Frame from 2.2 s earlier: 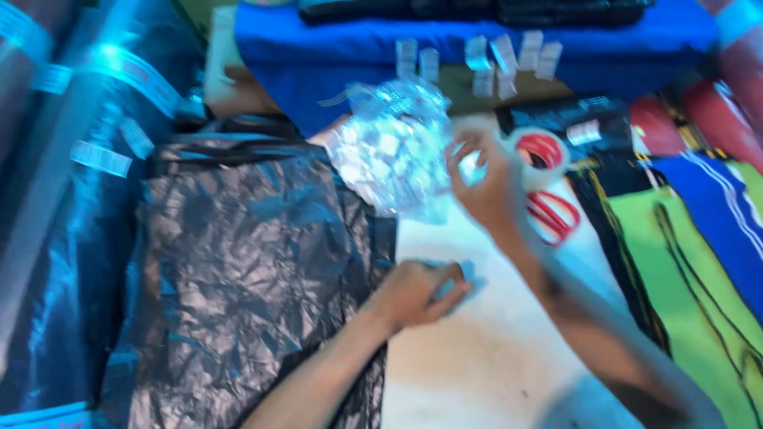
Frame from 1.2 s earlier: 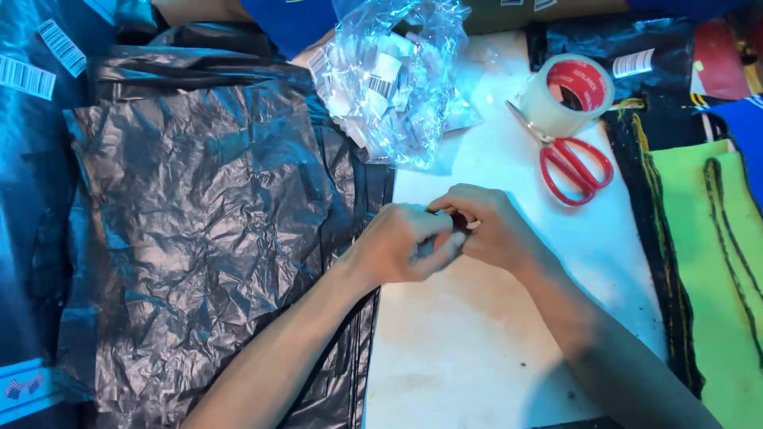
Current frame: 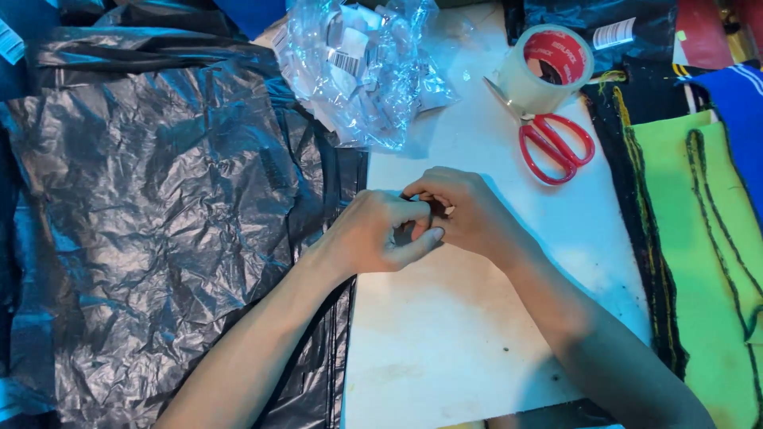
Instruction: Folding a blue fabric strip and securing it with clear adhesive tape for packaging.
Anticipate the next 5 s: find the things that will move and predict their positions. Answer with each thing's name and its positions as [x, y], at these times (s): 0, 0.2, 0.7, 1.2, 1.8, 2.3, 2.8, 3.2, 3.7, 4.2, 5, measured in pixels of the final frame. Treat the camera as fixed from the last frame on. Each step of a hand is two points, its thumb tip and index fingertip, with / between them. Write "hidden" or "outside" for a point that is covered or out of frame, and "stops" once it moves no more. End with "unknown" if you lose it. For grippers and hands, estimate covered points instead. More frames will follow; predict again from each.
blue fabric strip with white stripes: [740, 125] [740, 125] outside [694, 105] [464, 223] [537, 231] [525, 221] [529, 205] [548, 199] [544, 195] [533, 198]
left hand: [434, 237]/[414, 241] [435, 232]/[413, 241] [440, 231]/[415, 239] [436, 224]/[412, 239] [396, 191]/[412, 174] [398, 206]/[423, 202] [378, 200]/[402, 165] [415, 190]/[426, 167] [419, 189]/[407, 156] [414, 193]/[416, 180] [429, 200]/[437, 171]
right hand: [402, 220]/[402, 198] [434, 188]/[434, 178] [732, 90]/[751, 79] [704, 33]/[695, 76] [507, 188]/[507, 195] [628, 107]/[640, 102] [415, 219]/[410, 149] [425, 192]/[419, 149] [442, 182]/[438, 151] [431, 188]/[435, 170] [444, 163]/[451, 158]

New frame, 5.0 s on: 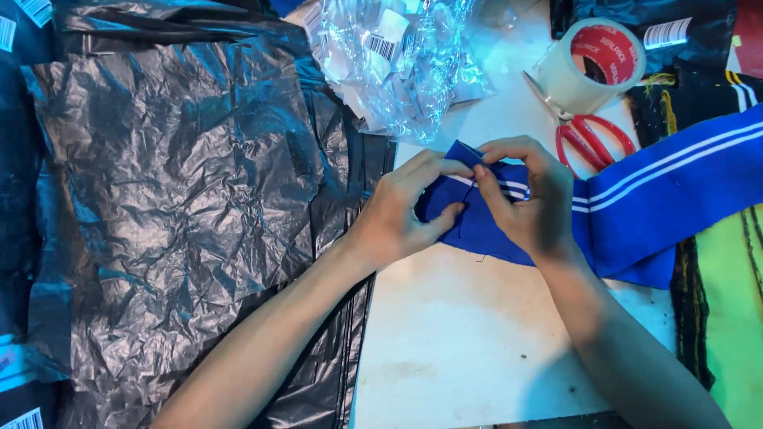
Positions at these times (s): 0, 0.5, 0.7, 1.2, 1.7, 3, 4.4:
blue fabric strip with white stripes: [602, 217] [609, 219] [607, 219] [601, 217] [600, 218] [603, 216] [619, 213]
left hand: [459, 201]/[471, 172] [456, 202]/[476, 171] [455, 198]/[468, 176] [429, 196]/[451, 147] [442, 197]/[462, 149] [464, 206]/[478, 173] [467, 219]/[477, 162]
right hand: [476, 164]/[484, 159] [480, 154]/[485, 148] [499, 139]/[502, 135] [478, 174]/[474, 163] [477, 179]/[482, 174] [496, 160]/[499, 149] [495, 160]/[489, 137]

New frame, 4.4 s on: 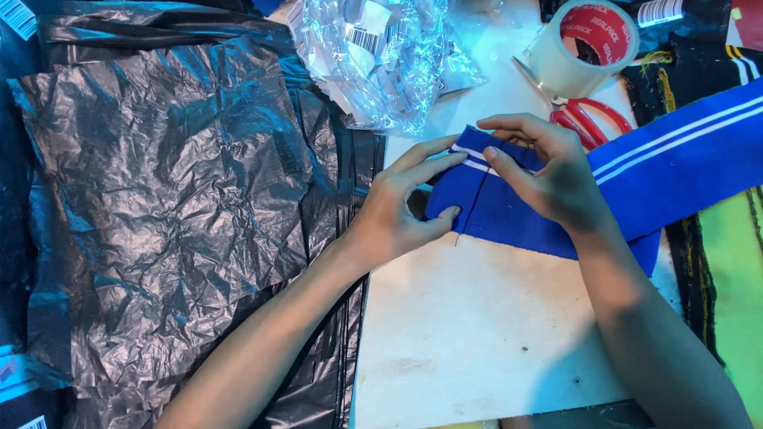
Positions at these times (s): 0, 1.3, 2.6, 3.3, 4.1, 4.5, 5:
blue fabric strip with white stripes: [614, 197] [602, 195] [609, 187] [602, 191] [598, 193] [557, 227] [541, 221]
left hand: [459, 210]/[466, 151] [466, 210]/[472, 152] [458, 205]/[466, 172] [463, 226]/[477, 204] [459, 233]/[485, 201] [454, 224]/[477, 177] [450, 230]/[480, 207]
right hand: [485, 148]/[478, 125] [481, 146]/[473, 165] [492, 171]/[492, 138] [471, 159]/[482, 150] [457, 172]/[463, 151] [535, 198]/[545, 156] [515, 148]/[536, 157]

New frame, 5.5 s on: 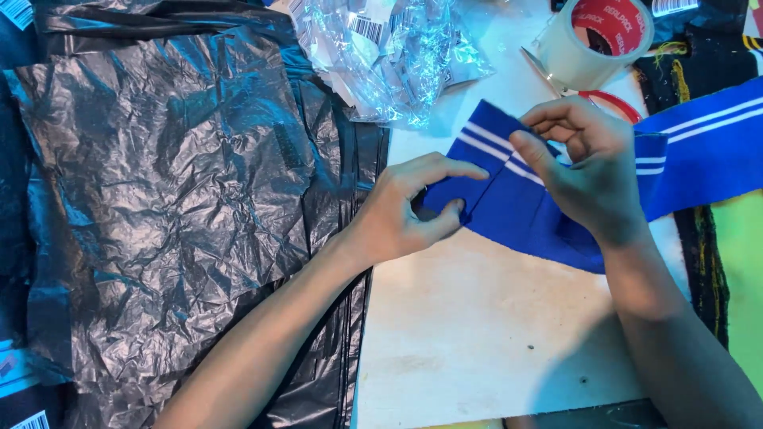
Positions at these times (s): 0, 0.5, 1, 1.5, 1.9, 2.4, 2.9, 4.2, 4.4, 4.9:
blue fabric strip with white stripes: [542, 209] [541, 209] [542, 209] [548, 210] [547, 208] [548, 211] [534, 217] [509, 212] [516, 206] [521, 201]
left hand: [461, 204]/[482, 173] [459, 210]/[473, 177] [462, 207]/[469, 183] [454, 204]/[462, 207] [459, 199]/[480, 177] [455, 210]/[480, 167] [484, 231]/[469, 151] [464, 205]/[463, 160] [459, 196]/[457, 147] [473, 205]/[459, 142]
right hand: [512, 141]/[522, 122] [521, 142]/[520, 116] [523, 147]/[518, 108] [526, 165]/[520, 145] [514, 155]/[515, 131] [548, 131]/[515, 118] [503, 172]/[500, 130] [500, 198]/[489, 179] [515, 177]/[494, 166] [527, 163]/[508, 147]

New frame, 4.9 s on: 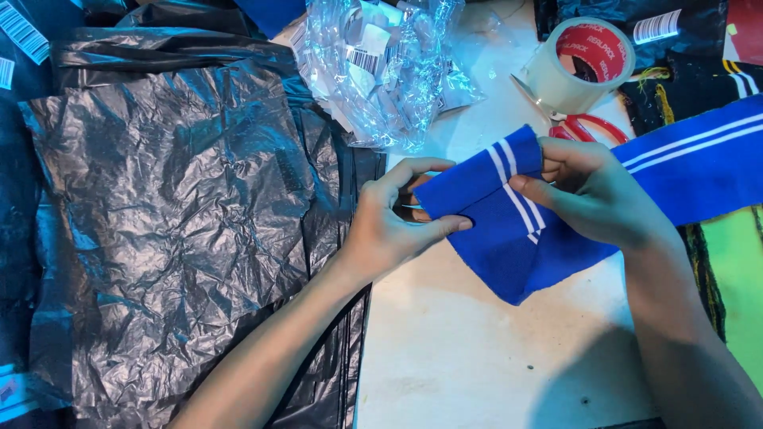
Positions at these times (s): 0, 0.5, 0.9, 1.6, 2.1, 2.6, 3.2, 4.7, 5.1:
blue fabric strip with white stripes: [513, 220] [519, 215] [520, 215] [494, 215] [485, 215] [484, 211] [505, 221] stops
left hand: [466, 226]/[451, 164] [448, 204]/[457, 176] [458, 218]/[463, 194] [461, 214]/[457, 180] [458, 206]/[438, 163] [462, 225]/[451, 169] [451, 198]/[464, 171] [459, 208]/[450, 180] [462, 213]/[458, 184]
right hand: [518, 184]/[499, 168] [548, 166]/[524, 152] [543, 149]/[530, 140] [504, 168]/[488, 165] [491, 193]/[478, 167] [493, 181]/[477, 162] [524, 156]/[485, 165] [503, 230]/[511, 186] [508, 189]/[496, 159]

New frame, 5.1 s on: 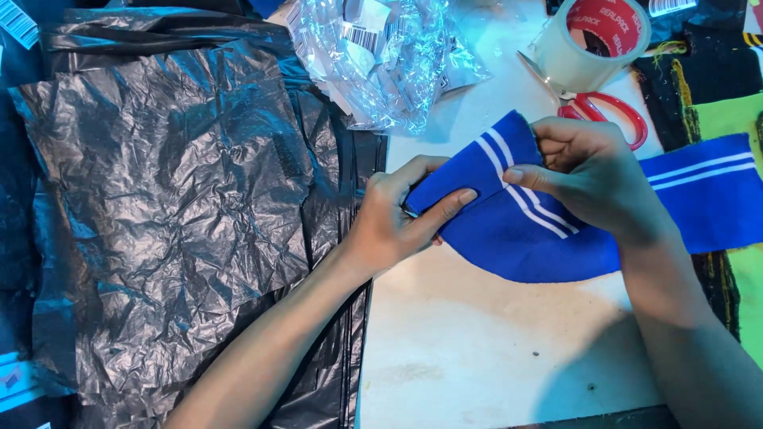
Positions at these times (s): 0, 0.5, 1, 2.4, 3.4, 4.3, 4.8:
blue fabric strip with white stripes: [507, 203] [494, 203] [480, 198] [501, 182] [500, 190] [498, 174] [495, 180]
left hand: [466, 199]/[462, 169] [462, 208]/[443, 168] [423, 237]/[399, 207] [444, 176]/[439, 153] [447, 177]/[449, 142] [459, 191]/[442, 144] [461, 194]/[461, 177]
right hand: [515, 174]/[502, 142] [502, 185]/[488, 158] [495, 181]/[541, 198] [517, 157]/[507, 137] [524, 167]/[506, 140] [545, 141]/[508, 136] [521, 153]/[510, 120]

